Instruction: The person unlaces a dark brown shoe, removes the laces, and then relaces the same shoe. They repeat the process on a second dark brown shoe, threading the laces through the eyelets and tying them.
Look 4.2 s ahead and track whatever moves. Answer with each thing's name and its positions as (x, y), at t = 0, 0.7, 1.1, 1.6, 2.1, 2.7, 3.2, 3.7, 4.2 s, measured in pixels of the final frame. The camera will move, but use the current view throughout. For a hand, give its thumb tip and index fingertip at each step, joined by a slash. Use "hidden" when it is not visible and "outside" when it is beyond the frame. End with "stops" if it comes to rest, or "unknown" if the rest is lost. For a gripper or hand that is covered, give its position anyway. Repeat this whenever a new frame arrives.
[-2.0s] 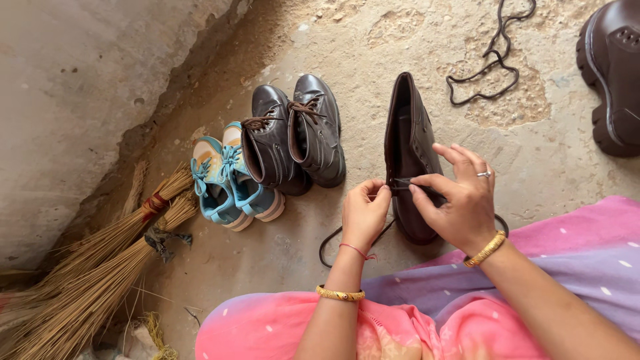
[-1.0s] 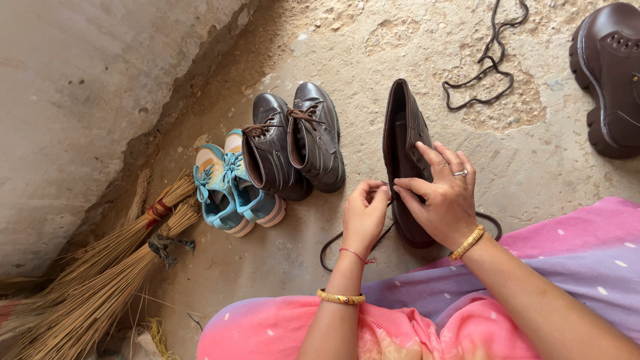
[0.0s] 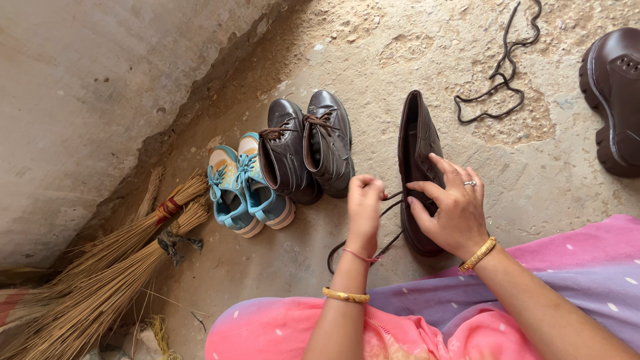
dark brown shoelace: (391, 202) (390, 193) (393, 195) (390, 196) (387, 194) (381, 195) (385, 189) (384, 181) (395, 191)
left hand: (379, 177)/(377, 173) (353, 182)/(359, 187) (388, 195)/(380, 193) (376, 171)/(368, 186) (367, 169)/(371, 184) (332, 165)/(339, 180) (349, 166)/(337, 161) (361, 173)/(338, 153) (405, 206)/(393, 202)
right hand: (412, 202)/(413, 186) (459, 196)/(480, 159) (473, 211)/(485, 185) (449, 198)/(456, 175) (446, 201)/(455, 177) (421, 222)/(446, 180) stops

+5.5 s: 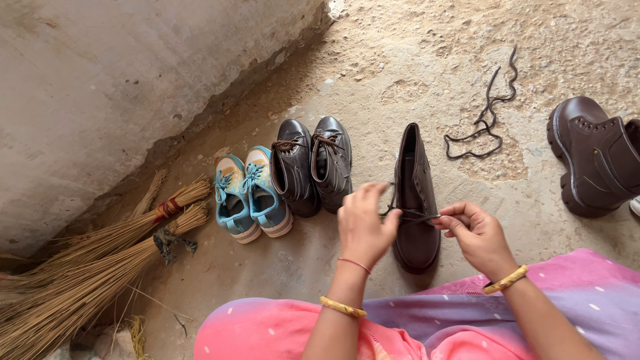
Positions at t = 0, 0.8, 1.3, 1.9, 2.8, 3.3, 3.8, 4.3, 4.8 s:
dark brown shoelace: (415, 216) (408, 213) (376, 210) (377, 211) (412, 216) (393, 219) (397, 220) (408, 214) (402, 215)
left hand: (398, 210)/(385, 183) (409, 213)/(408, 211) (427, 217)/(427, 213) (427, 216)/(428, 213) (396, 213)/(400, 205) (362, 223)/(358, 209) (368, 214)/(369, 197) (382, 208)/(378, 209) (371, 199)/(369, 209)
right hand: (444, 219)/(440, 214) (425, 206)/(430, 194) (439, 205)/(436, 198) (437, 205)/(434, 197) (452, 205)/(451, 204) (425, 220)/(430, 210) (446, 208)/(451, 197) (457, 206)/(465, 205) (440, 209)/(447, 207)

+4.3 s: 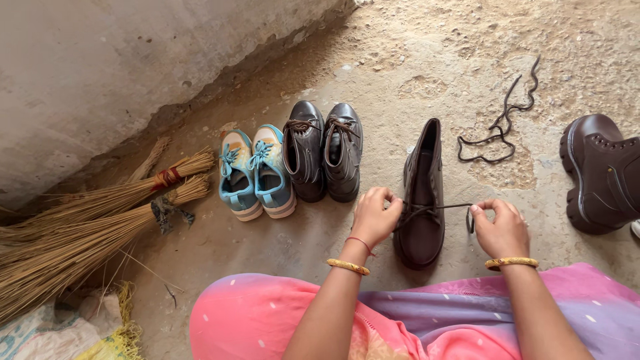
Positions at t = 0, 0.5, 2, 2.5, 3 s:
left hand: (398, 199)/(393, 200) (387, 189)/(383, 199) (394, 200)/(388, 210) (394, 203)/(388, 211) (478, 251)/(476, 253)
right hand: (473, 206)/(479, 206) (455, 206)/(461, 206) (465, 208)/(472, 213) (468, 209)/(472, 215) (503, 203)/(486, 194)

